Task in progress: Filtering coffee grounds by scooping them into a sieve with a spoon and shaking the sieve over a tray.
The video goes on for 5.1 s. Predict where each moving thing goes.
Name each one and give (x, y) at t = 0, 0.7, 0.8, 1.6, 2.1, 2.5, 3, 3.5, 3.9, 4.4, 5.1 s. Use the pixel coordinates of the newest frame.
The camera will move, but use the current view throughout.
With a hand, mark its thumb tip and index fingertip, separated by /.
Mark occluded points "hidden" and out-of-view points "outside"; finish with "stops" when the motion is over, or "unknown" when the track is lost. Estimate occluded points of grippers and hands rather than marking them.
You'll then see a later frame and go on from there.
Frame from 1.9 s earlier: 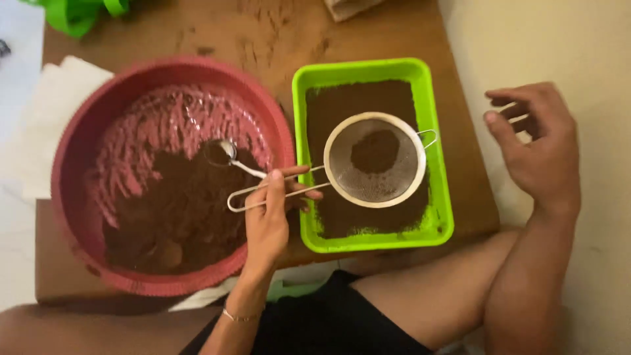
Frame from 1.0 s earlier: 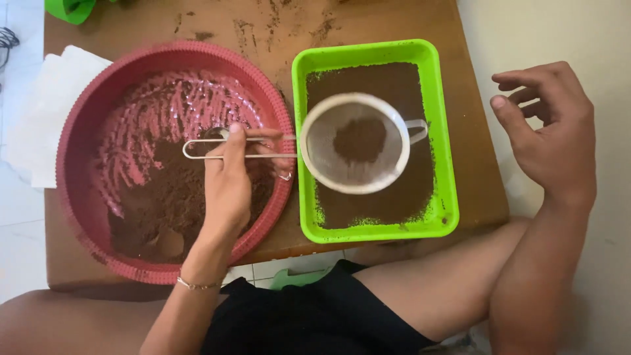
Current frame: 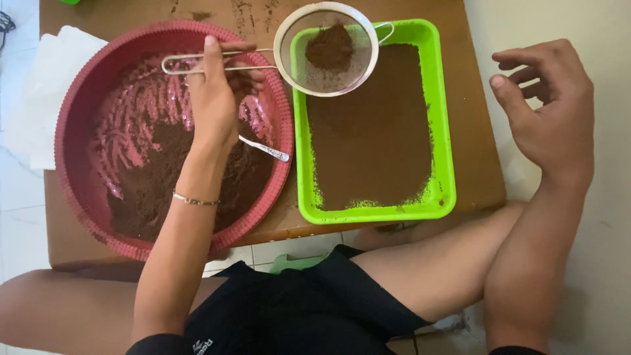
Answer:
metal mesh sieve: (325, 49) (322, 52) (320, 55) (330, 89) (335, 98) (331, 106) (340, 122) (344, 134) (349, 147) (346, 147) (338, 157)
left hand: (213, 40)/(252, 46) (209, 38)/(249, 42) (206, 36)/(248, 42) (220, 50)/(258, 64) (235, 129)/(264, 117) (228, 147)/(260, 136) (233, 146)/(268, 140) (246, 153)/(276, 148) (241, 155)/(275, 156) (242, 151)/(277, 154) (236, 149)/(273, 154)
right hand: (496, 83)/(501, 63) (491, 90)/(497, 70) (489, 90)/(497, 71) (491, 91)/(496, 70) (496, 88)/(503, 65) (487, 90)/(490, 65) (484, 81)/(482, 57) (476, 89)/(477, 65) (485, 94)/(485, 66) (483, 93)/(484, 67) (487, 99)/(487, 78)

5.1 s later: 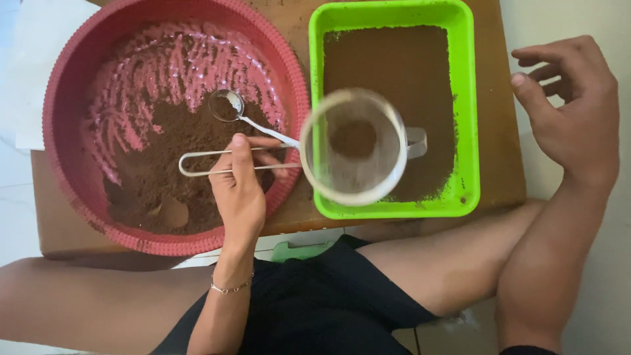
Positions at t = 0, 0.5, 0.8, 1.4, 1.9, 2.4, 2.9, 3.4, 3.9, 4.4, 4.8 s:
metal mesh sieve: (353, 147) (356, 141) (359, 165) (345, 174) (341, 178) (349, 178) (360, 182) (393, 190) (415, 205) (422, 194) (431, 181)
left hand: (240, 136)/(281, 140) (237, 130)/(280, 132) (242, 139)/(282, 147) (227, 147)/(267, 154) (225, 148)/(264, 158) (234, 144)/(272, 155) (243, 137)/(282, 153) (284, 134)/(319, 154) (310, 133)/(342, 155) (323, 127)/(352, 147) (332, 118)/(357, 139)
right hand: (521, 87)/(526, 63) (520, 86)/(523, 63) (520, 84)/(525, 60) (515, 84)/(520, 62) (519, 83)/(526, 58) (508, 88)/(516, 64) (510, 90)/(515, 62) (510, 92)/(516, 61) (500, 90)/(506, 62) (500, 91)/(508, 61) (499, 89)/(509, 71)

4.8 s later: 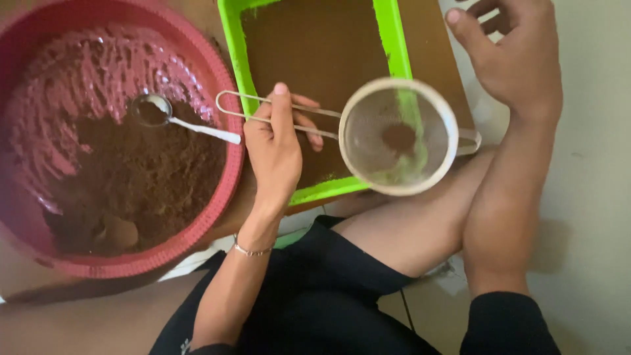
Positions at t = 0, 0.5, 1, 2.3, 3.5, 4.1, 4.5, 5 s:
metal mesh sieve: (398, 136) (393, 132) (391, 123) (320, 157) (323, 154) (309, 150) (311, 133) (320, 153)
left hand: (279, 90)/(313, 107) (276, 92)/(312, 109) (272, 97)/(311, 112) (195, 119)/(237, 134) (206, 128)/(245, 133) (177, 129)/(224, 136) (175, 138)/(223, 133) (186, 134)/(241, 136)

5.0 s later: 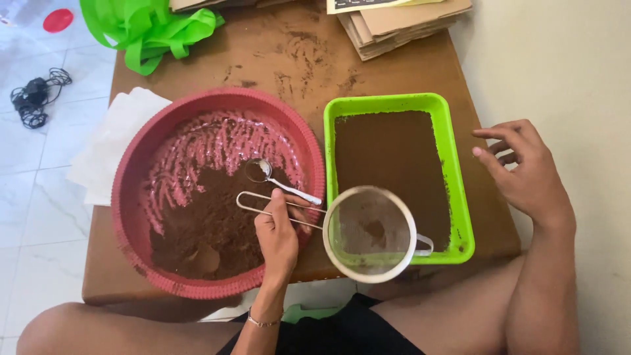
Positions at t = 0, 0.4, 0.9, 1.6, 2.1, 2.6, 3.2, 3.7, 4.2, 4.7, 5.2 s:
metal mesh sieve: (369, 235) (355, 198) (362, 226) (366, 233) (365, 235) (372, 234) (370, 235) (367, 221) (353, 214) (363, 204) (350, 210)
left hand: (275, 193)/(310, 205) (263, 166)/(292, 190) (274, 194)/(304, 209) (280, 196)/(305, 205) (285, 203)/(306, 211) (286, 205)/(310, 212) (281, 208)/(303, 215) (277, 208)/(300, 211) (265, 203)/(287, 206) (277, 202)/(300, 204) (265, 202)/(288, 206)
right hand: (477, 155)/(476, 137) (498, 132)/(503, 124) (488, 163)/(486, 144) (464, 154)/(463, 137) (465, 155)/(465, 139) (464, 157)/(465, 139) (471, 160)/(473, 135) (469, 158)/(471, 136) (458, 160)/(460, 137) (464, 155)/(465, 134) (462, 138)/(461, 116)

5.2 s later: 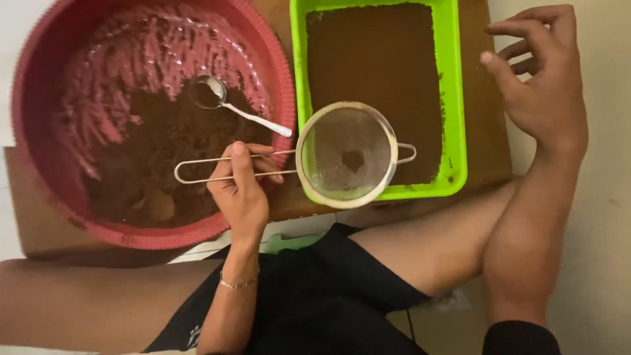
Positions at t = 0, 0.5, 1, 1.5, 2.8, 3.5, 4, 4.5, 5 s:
metal mesh sieve: (346, 155) (351, 147) (354, 144) (354, 134) (344, 125) (354, 167) (366, 150) (362, 176) (363, 163)
left hand: (239, 146)/(269, 150) (241, 136)/(271, 142) (238, 140)/(272, 146) (229, 137)/(262, 137) (212, 149)/(251, 141) (240, 139)/(277, 147) (241, 140)/(277, 144) (256, 145)/(284, 153) (254, 140)/(284, 147)
right hand: (487, 62)/(493, 31) (489, 68)/(496, 40) (502, 73)/(505, 46) (457, 211)/(446, 216) (399, 192)/(376, 164) (492, 105)/(492, 77) (492, 102)/(495, 75) (490, 101)/(499, 70) (489, 108)/(498, 74)

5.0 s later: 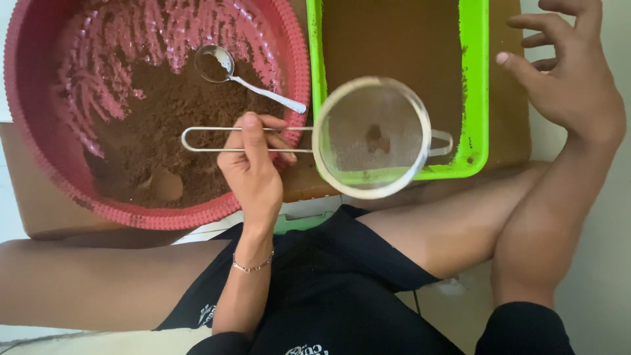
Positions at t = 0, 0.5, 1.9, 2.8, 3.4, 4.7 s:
metal mesh sieve: (372, 137) (377, 127) (359, 122) (354, 141) (327, 102) (83, 125)
left hand: (251, 120)/(284, 125) (236, 112)/(272, 118) (223, 109)/(259, 112) (218, 107)/(258, 116) (183, 99)/(220, 91) outside
right hand: (503, 65)/(515, 24) (500, 64)/(513, 26) (504, 50)/(502, 41) (473, 62)/(470, 34) (469, 58)/(468, 32) (301, 106)/(293, 70)

